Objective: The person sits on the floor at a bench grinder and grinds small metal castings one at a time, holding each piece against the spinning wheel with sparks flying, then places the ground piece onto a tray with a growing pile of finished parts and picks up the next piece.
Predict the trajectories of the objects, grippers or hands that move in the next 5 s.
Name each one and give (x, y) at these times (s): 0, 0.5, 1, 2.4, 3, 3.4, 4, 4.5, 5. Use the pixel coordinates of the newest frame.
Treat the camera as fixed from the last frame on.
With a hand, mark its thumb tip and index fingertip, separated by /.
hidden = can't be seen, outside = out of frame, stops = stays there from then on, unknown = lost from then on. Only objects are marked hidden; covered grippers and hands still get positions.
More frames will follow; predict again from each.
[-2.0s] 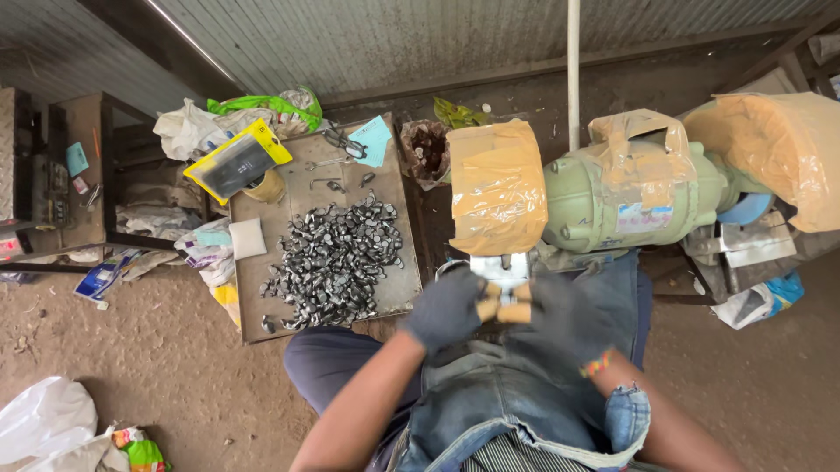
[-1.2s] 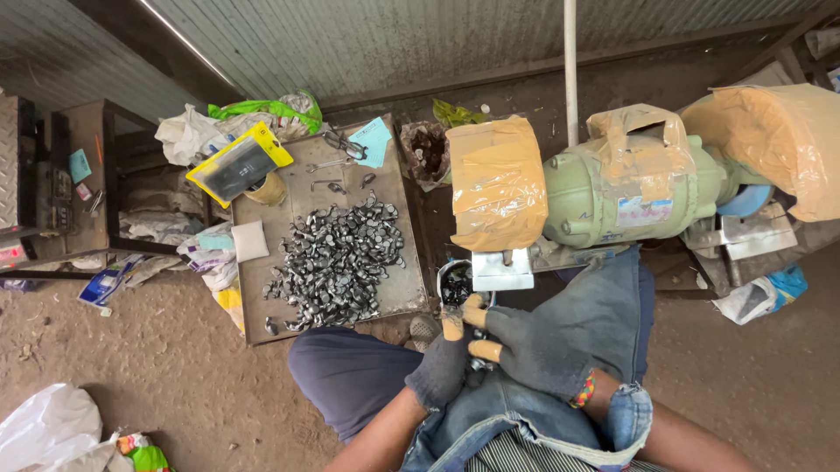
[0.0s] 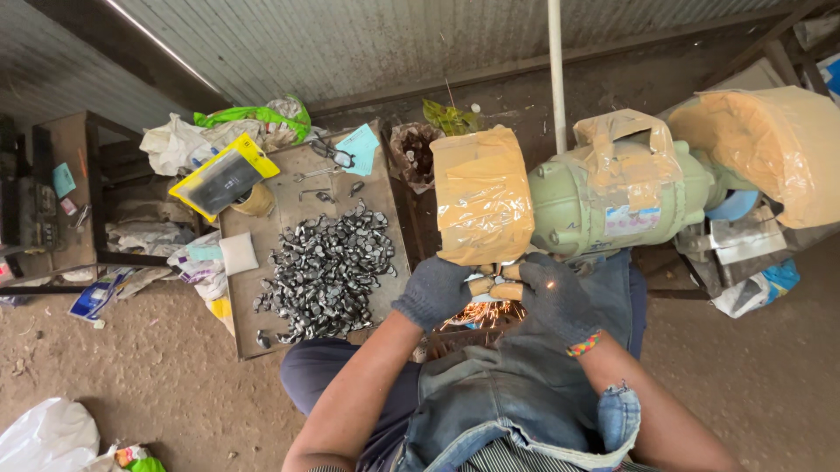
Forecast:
small metal casting: (499, 278) (494, 321) hidden hidden hidden hidden hidden hidden hidden
small metal casting: hidden hidden (454, 331) (476, 333) hidden hidden hidden hidden hidden
small metal casting: hidden hidden hidden hidden (415, 306) (495, 306) (495, 282) (484, 334) hidden
left hand: (485, 285)/(485, 273) (479, 325)/(471, 311) (427, 346)/(450, 302) (465, 349)/(466, 325) (424, 313)/(418, 276) (481, 313)/(466, 282) (477, 289)/(479, 275) (465, 348)/(478, 322) (398, 309)/(399, 285)
right hand: (514, 284)/(508, 271) (497, 331)/(504, 314) (463, 352)/(454, 326) (483, 343)/(487, 325) (479, 371)/(474, 332) (494, 329)/(493, 305) (499, 288)/(496, 270) (485, 342)/(491, 323) (487, 359)/(490, 336)

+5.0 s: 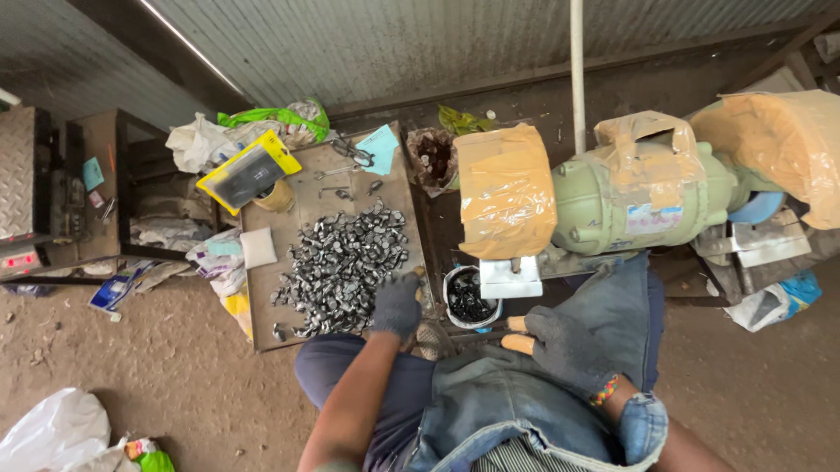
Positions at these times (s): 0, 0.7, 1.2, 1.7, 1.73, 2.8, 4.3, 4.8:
small metal casting: hidden hidden hidden hidden hidden hidden (502, 298) (515, 273)
left hand: (419, 297)/(420, 275) (510, 277)/(505, 257) (493, 277)/(495, 262) (421, 263)/(424, 221) (418, 261)/(421, 223) (508, 276)/(505, 259) (494, 307)/(489, 287) (497, 278)/(498, 263)
right hand: (507, 345)/(511, 323) (521, 291)/(528, 271) (518, 278)/(522, 261) (507, 332)/(513, 318) (508, 334)/(514, 320) (518, 288)/(524, 271) (514, 338)/(508, 311) (520, 284)/(520, 265)

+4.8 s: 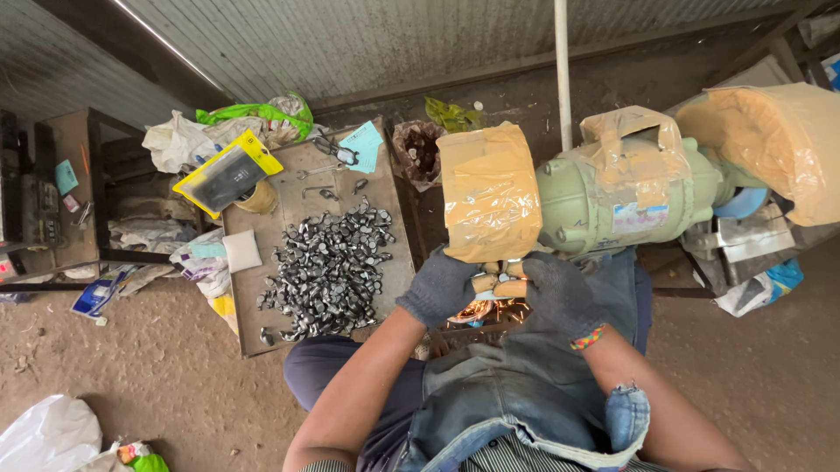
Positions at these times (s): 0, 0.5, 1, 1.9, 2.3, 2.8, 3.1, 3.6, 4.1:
small metal casting: (503, 275) (487, 321) hidden hidden hidden hidden hidden hidden hidden
small metal casting: hidden hidden hidden (500, 275) (488, 318) hidden hidden hidden hidden
small metal casting: hidden hidden hidden hidden hidden hidden (504, 304) (502, 275) (497, 279)
left hand: (485, 281)/(485, 265) (470, 329)/(472, 316) (395, 269)/(402, 253) (481, 281)/(483, 264) (479, 341)/(484, 323) (411, 289)/(416, 271) (488, 335)/(499, 309) (488, 277)/(489, 263) (486, 294)/(483, 277)
right hand: (507, 287)/(507, 268) (495, 334)/(499, 315) (490, 350)/(496, 329) (499, 284)/(503, 265) (495, 334)/(502, 316) (496, 342)/(504, 320) (507, 318)/(501, 300) (501, 290)/(509, 273) (503, 299)/(499, 279)

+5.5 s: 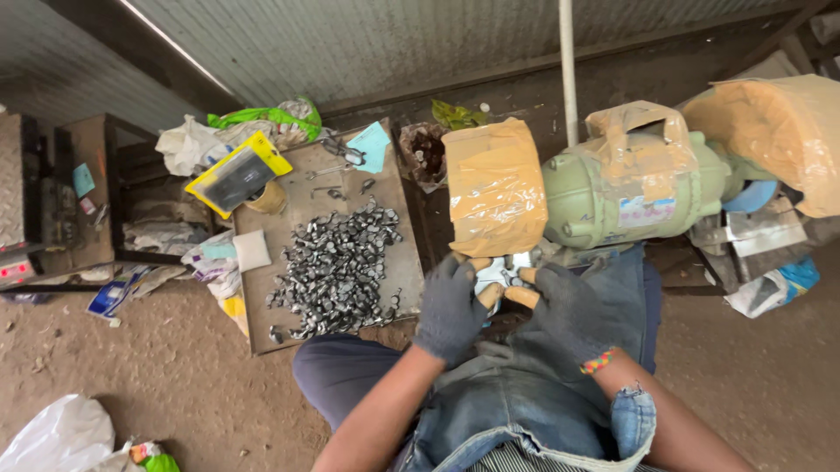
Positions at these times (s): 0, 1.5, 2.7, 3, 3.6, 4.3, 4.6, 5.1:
small metal casting: hidden hidden hidden hidden (509, 281) (503, 270) (503, 322) hidden
left hand: (495, 286)/(480, 268) (482, 309)/(481, 287) (428, 312)/(428, 305) (426, 322)/(426, 301) (496, 285)/(483, 267) (494, 274)/(492, 259) (482, 339)/(491, 324) (376, 287)/(382, 272)
right hand: (511, 295)/(519, 275) (489, 348)/(493, 301) (500, 339)/(506, 322) (495, 339)/(501, 315) (513, 299)/(522, 282) (504, 281)/(501, 260) (519, 330)/(514, 314) (505, 336)/(513, 321)

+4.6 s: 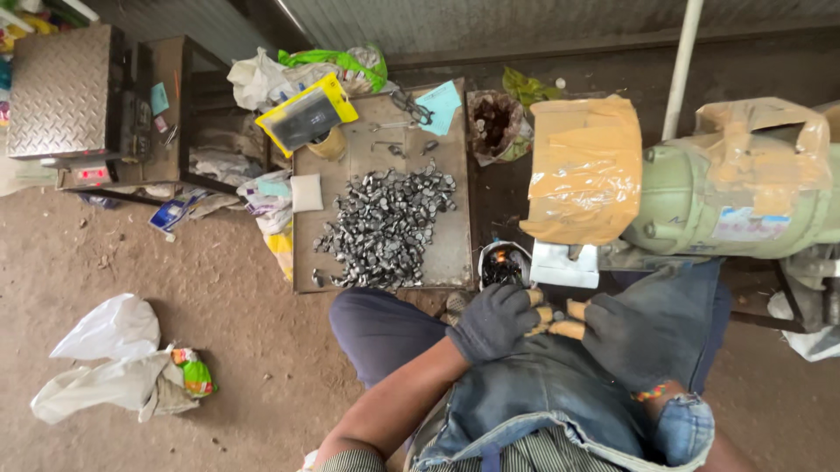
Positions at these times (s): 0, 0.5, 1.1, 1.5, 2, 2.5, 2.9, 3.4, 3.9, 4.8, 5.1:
small metal casting: hidden hidden (578, 274) (573, 264) (549, 309) hidden hidden hidden hidden hidden hidden
small metal casting: hidden hidden hidden hidden hidden hidden hidden hidden hidden (544, 306) (575, 271)
left hand: (530, 327)/(543, 314) (428, 253)/(435, 239) (557, 278)/(539, 259) (547, 264)/(556, 251) (530, 318)/(537, 305) (458, 243)/(457, 228) (557, 270)/(551, 241) (553, 263)/(557, 247) (441, 263)/(439, 248) (531, 305)/(539, 285) (556, 273)/(554, 246)
right hand: (572, 325)/(569, 309) (555, 329)/(565, 315) (578, 289)/(592, 272) (581, 274)/(585, 257) (559, 323)/(567, 308) (543, 328)/(554, 306) (575, 288)/(583, 270) (575, 271)/(575, 251) (548, 322)/(558, 306) (555, 322)/(536, 321) (571, 286)/(583, 266)

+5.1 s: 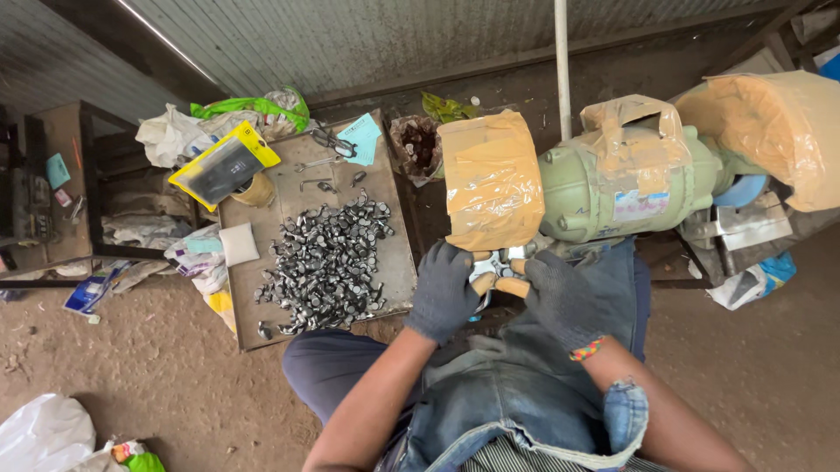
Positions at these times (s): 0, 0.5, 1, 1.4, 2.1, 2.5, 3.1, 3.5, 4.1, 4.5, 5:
small metal casting: hidden hidden hidden (428, 289) (505, 264) (498, 262) hidden hidden hidden hidden hidden
small metal casting: hidden hidden hidden hidden hidden hidden hidden (500, 309) (499, 263) (496, 311) hidden
left hand: (489, 276)/(482, 252) (485, 267)/(483, 255) (389, 292)/(392, 277) (417, 285)/(419, 275) (489, 266)/(492, 251) (490, 268)/(488, 257) (382, 288)/(390, 268) (482, 311)/(486, 296) (476, 268)/(485, 253) (475, 324)/(484, 311) (453, 299)/(451, 281)
right hand: (505, 286)/(513, 265) (502, 272)/(503, 254) (507, 324)/(510, 310) (484, 330)/(492, 300) (504, 277)/(505, 256) (508, 267)/(513, 252) (497, 326)/(504, 311) (508, 327)/(501, 308) (500, 274)/(503, 254) (514, 319)/(509, 301) (493, 334)/(498, 302)

